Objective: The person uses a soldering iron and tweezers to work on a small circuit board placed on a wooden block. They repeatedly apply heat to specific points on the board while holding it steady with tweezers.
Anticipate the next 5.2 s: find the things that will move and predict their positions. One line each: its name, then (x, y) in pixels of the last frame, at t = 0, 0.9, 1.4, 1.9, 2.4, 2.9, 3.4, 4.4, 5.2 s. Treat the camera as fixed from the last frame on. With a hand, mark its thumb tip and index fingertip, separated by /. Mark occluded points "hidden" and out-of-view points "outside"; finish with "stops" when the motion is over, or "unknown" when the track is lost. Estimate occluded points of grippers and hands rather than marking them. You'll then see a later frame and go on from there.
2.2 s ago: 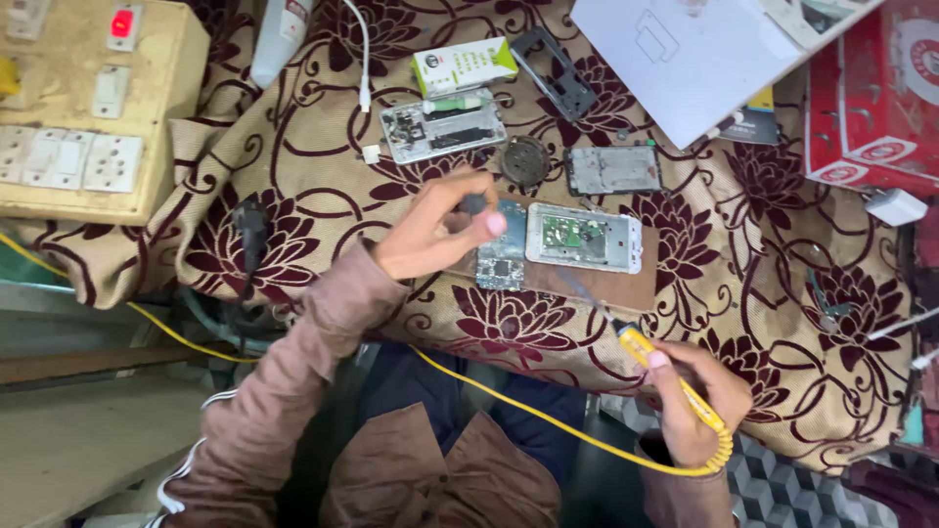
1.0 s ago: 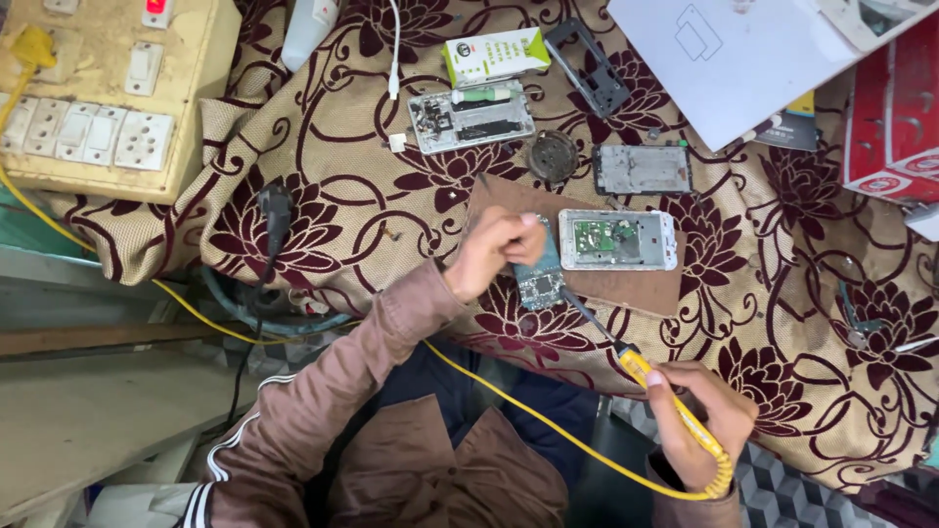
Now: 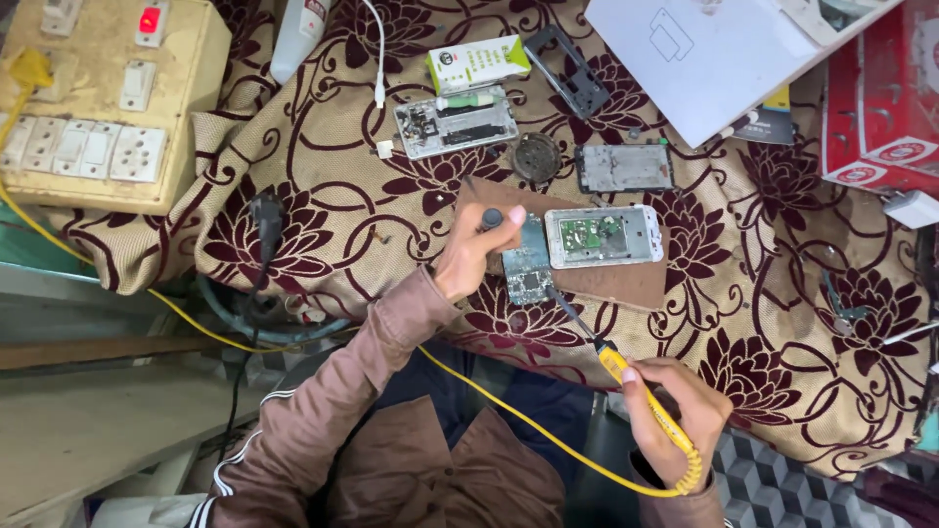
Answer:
yellow soldering iron: (618, 365) (631, 365) (629, 362) (621, 375) (592, 371) (587, 364) (589, 364) (598, 363) (605, 362)
small blue circuit board: (525, 261) (541, 260) (543, 259) stops
left hand: (521, 213)/(503, 252) (468, 193)/(486, 239) (499, 206)/(489, 246) (501, 204)/(491, 245) stops
right hand: (632, 371)/(637, 368) (647, 371)/(640, 370) (642, 374)/(640, 355) (632, 384)/(639, 372) (600, 379)/(611, 370) (598, 370)/(605, 361) (603, 372)/(608, 362) (609, 371)/(614, 358) (621, 370)/(623, 357)

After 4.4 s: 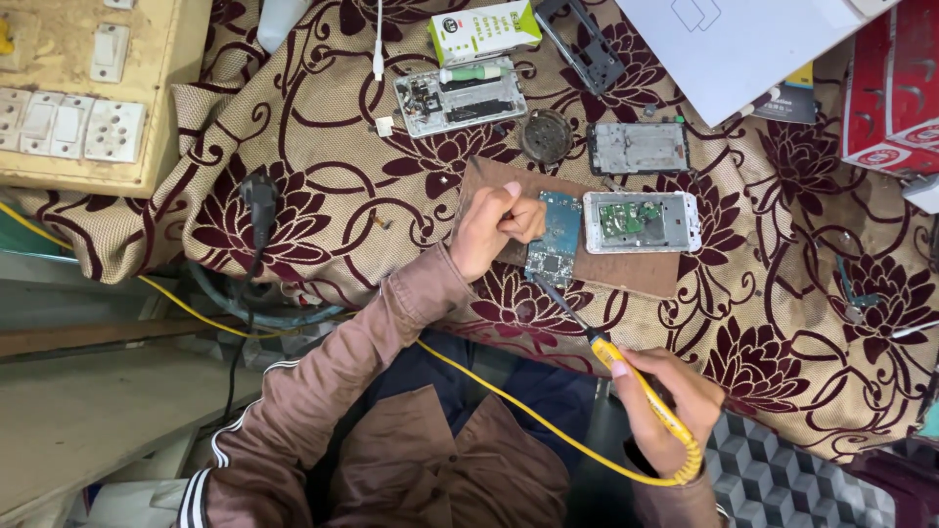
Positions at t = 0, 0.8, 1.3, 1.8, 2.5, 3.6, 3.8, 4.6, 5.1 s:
yellow soldering iron: (609, 355) (616, 354) (619, 347) (617, 332) (617, 327) (616, 322) stops
dark tweezers: (508, 216) (509, 215) (515, 215) (521, 210) (526, 184) (535, 205) stops
left hand: (510, 183)/(497, 225) (513, 185)/(497, 225) (523, 179)/(501, 220) (529, 176)/(503, 219) (528, 170)/(529, 155) (548, 204)/(555, 172) (553, 209)/(572, 171) (551, 218)/(574, 183) (551, 218)/(575, 183)
right hand: (620, 364)/(626, 350) (632, 362)/(635, 349) (631, 354)/(632, 342) (628, 342)/(631, 338) (628, 334)/(633, 333) (627, 330)/(632, 329) (627, 329)/(635, 330) (622, 329)/(626, 321) (624, 328)/(620, 318)

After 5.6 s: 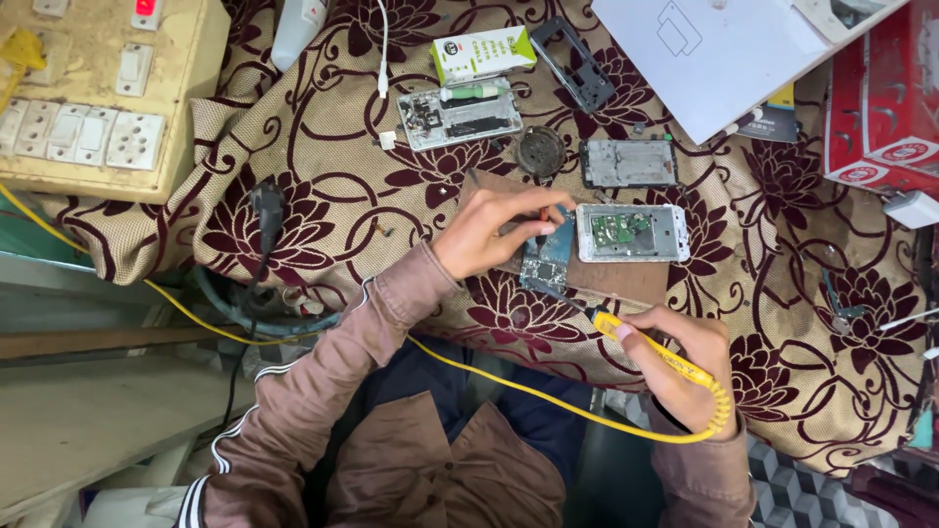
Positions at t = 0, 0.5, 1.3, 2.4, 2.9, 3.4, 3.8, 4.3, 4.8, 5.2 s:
right hand: (626, 336)/(627, 329) (622, 333)/(623, 330) (622, 335)/(622, 326) (617, 337)/(617, 328) (631, 336)/(636, 327) (631, 335)/(635, 328) (627, 337)/(631, 329) (620, 341)/(624, 331) (612, 354)/(609, 331) (607, 344)/(613, 327)

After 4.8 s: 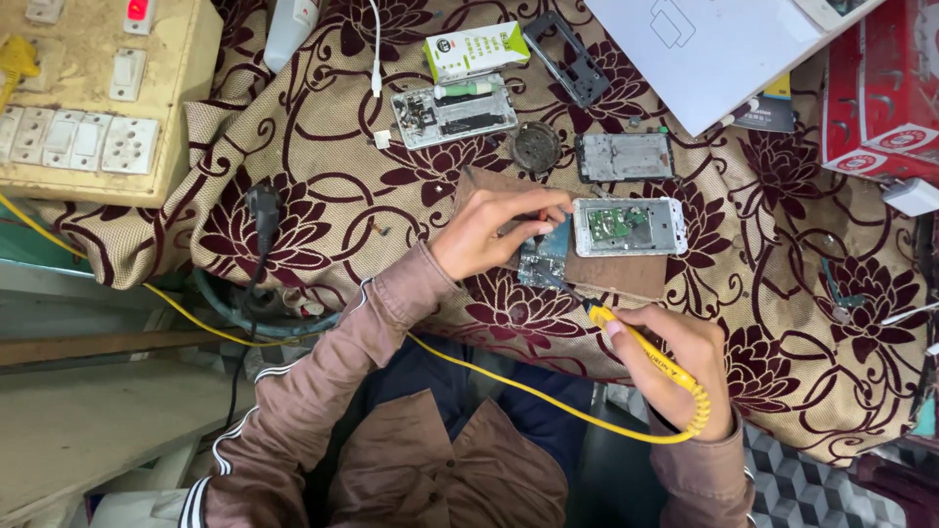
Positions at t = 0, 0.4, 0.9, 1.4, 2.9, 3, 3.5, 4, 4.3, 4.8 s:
right hand: (610, 347)/(606, 325) (605, 337)/(611, 320) (603, 348)/(610, 330) (604, 361)/(603, 343) (619, 343)/(620, 335) (617, 347)/(619, 336) (630, 342)/(632, 331) (623, 339)/(625, 329) stops

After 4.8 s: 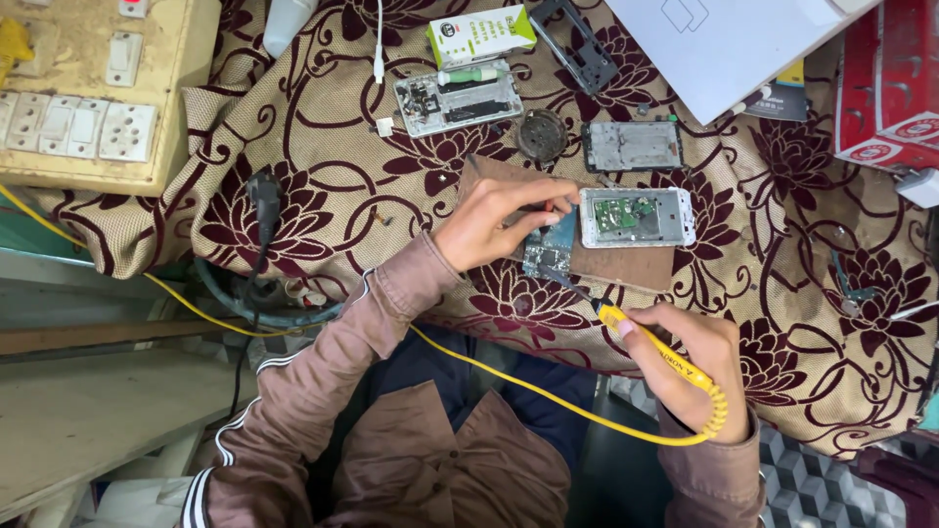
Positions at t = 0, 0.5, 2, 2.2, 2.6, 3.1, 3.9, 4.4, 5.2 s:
yellow soldering iron: (616, 320) (623, 318) (633, 315) (630, 315) (638, 314) (642, 317) (639, 315) (635, 324) (626, 322)
right hand: (626, 331)/(631, 322) (630, 343)/(630, 325) (644, 325)/(648, 319) (640, 328)/(643, 316) (647, 350)/(640, 323) (653, 341)/(652, 323) (649, 339)/(646, 321) (651, 336)/(652, 326) (639, 334)/(639, 323)

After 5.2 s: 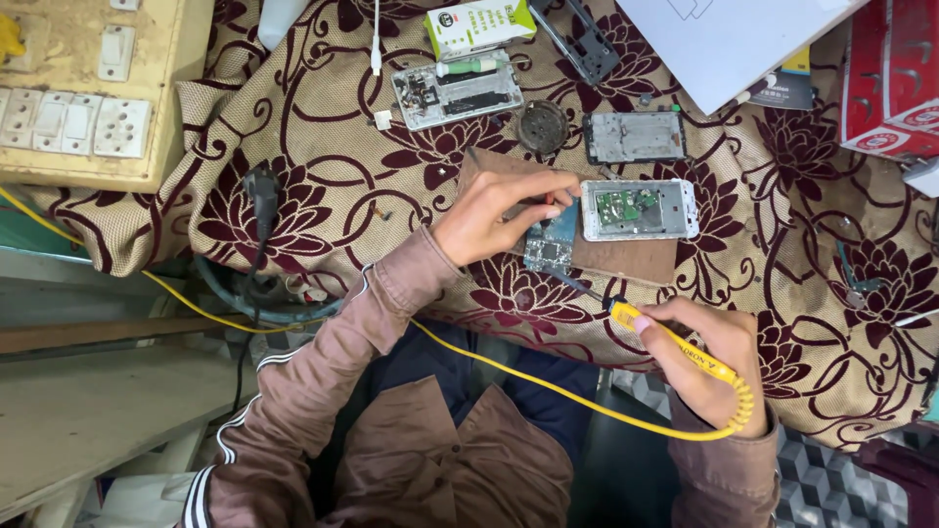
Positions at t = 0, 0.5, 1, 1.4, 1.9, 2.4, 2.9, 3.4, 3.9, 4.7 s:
right hand: (643, 328)/(643, 318) (642, 328)/(645, 319) (629, 327)/(632, 319) (623, 346)/(616, 330) (624, 363)/(610, 327) (626, 343)/(622, 329) (630, 341)/(624, 328) (646, 306)/(643, 313) (661, 309)/(652, 308) (658, 305)/(650, 308)

